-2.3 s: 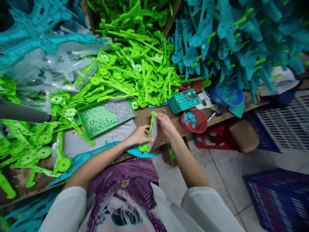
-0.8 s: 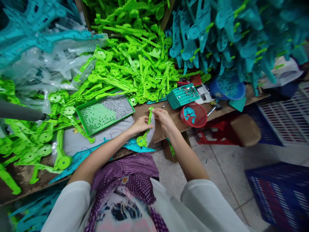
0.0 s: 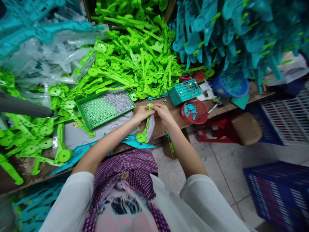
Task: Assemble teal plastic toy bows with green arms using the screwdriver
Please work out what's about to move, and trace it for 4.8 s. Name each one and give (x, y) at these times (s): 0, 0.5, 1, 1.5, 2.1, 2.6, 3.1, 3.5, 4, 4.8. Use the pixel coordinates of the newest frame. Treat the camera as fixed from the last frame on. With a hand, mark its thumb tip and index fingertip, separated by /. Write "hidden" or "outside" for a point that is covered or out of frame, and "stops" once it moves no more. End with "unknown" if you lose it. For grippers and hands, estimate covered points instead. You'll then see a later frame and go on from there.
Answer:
clear plastic blade insert: (152, 124) (151, 125) (150, 124) (150, 124) (150, 124) (151, 122) (151, 122) (151, 121) (152, 121) (159, 118)
left hand: (156, 112)/(153, 112) (151, 115)/(149, 106) (128, 131)/(131, 125) (107, 149)/(109, 146) (139, 142)/(137, 140) (143, 135)/(143, 135) (142, 134)/(141, 133) (141, 135)/(141, 134) (144, 137)/(141, 133) (143, 134)/(142, 135)
right hand: (149, 106)/(150, 108) (151, 105)/(151, 106) (149, 97)/(146, 95) (129, 97)/(128, 93) (150, 110)/(149, 109) (150, 127)/(152, 123) (150, 127)/(152, 123) (150, 126)/(152, 123) (152, 125)/(153, 123) (163, 120)/(161, 122)

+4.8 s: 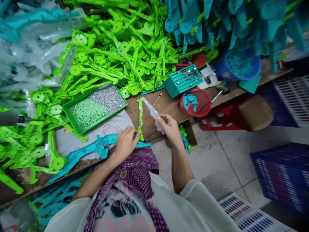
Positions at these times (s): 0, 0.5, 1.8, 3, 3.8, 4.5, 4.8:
left hand: (137, 133)/(136, 135) (137, 132)/(138, 129) (135, 138)/(138, 135) (135, 141)/(138, 137) (134, 139)/(137, 135) stops
right hand: (158, 117)/(157, 118) (145, 127)/(140, 123) (142, 127)/(139, 126) (137, 117)/(140, 113) (143, 115)/(140, 112) (143, 132)/(139, 130) (140, 131)/(138, 129)

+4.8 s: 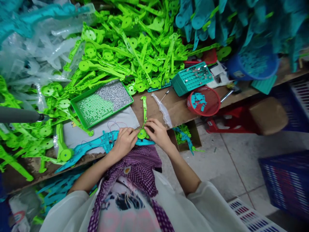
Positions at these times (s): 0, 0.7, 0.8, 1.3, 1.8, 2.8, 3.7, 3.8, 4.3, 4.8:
clear plastic blade insert: (164, 110) (164, 110) (164, 110) (164, 110) (164, 110) (164, 110) (154, 116) (152, 116) (152, 116) (156, 104)
left hand: (137, 135)/(139, 132) (135, 136)/(138, 135) (135, 136)/(138, 136) (135, 137)/(138, 134) (130, 138)/(132, 136) (133, 135)/(134, 129) (133, 135)/(140, 128) stops
right hand: (145, 128)/(143, 126) (145, 127)/(145, 126) (144, 127)/(145, 126) (142, 136)/(137, 132) (140, 137)/(135, 133) (168, 115)/(167, 111) (151, 119)/(151, 119) (151, 120)/(150, 119) (152, 118)/(151, 117) (113, 89)/(111, 89)

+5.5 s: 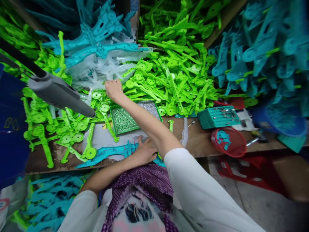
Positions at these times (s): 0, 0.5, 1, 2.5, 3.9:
clear plastic blade insert: hidden (146, 99) (199, 135) (176, 139) (174, 141)
right hand: (108, 88)/(108, 87) (161, 95)/(161, 104) (185, 146)/(182, 144) (173, 151)/(174, 149) (176, 132)/(171, 126)

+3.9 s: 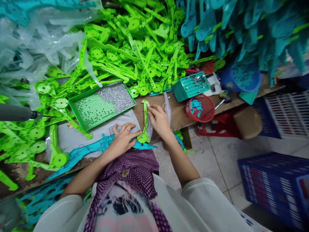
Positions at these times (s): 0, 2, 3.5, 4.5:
left hand: (135, 139)/(142, 132) (135, 139)/(142, 133) (142, 115)/(147, 112) (141, 111)/(148, 105)
right hand: (150, 112)/(145, 107) (162, 125)/(156, 116) (150, 120)/(150, 113) (149, 120)/(146, 114)

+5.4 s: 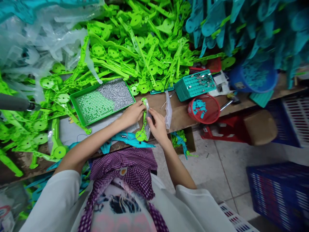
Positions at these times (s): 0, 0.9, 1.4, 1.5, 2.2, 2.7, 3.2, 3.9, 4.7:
green plastic arm half, smooth side: hidden hidden hidden hidden hidden (154, 115) (151, 119) (152, 118) (147, 121)
left hand: (143, 111)/(146, 111) (142, 111)/(148, 104) (144, 111)/(147, 104) (145, 111)/(147, 104) (145, 112)/(146, 107) (145, 111)/(147, 104) (145, 112)/(148, 105) (144, 112)/(147, 107) (142, 111)/(148, 103)
right hand: (148, 118)/(147, 110) (148, 118)/(144, 111) (148, 117)/(145, 111) (149, 114)/(146, 109) (139, 90)/(138, 77) (157, 130)/(160, 122) (151, 134)/(153, 126) (149, 126)/(152, 118) (146, 128)/(146, 120)

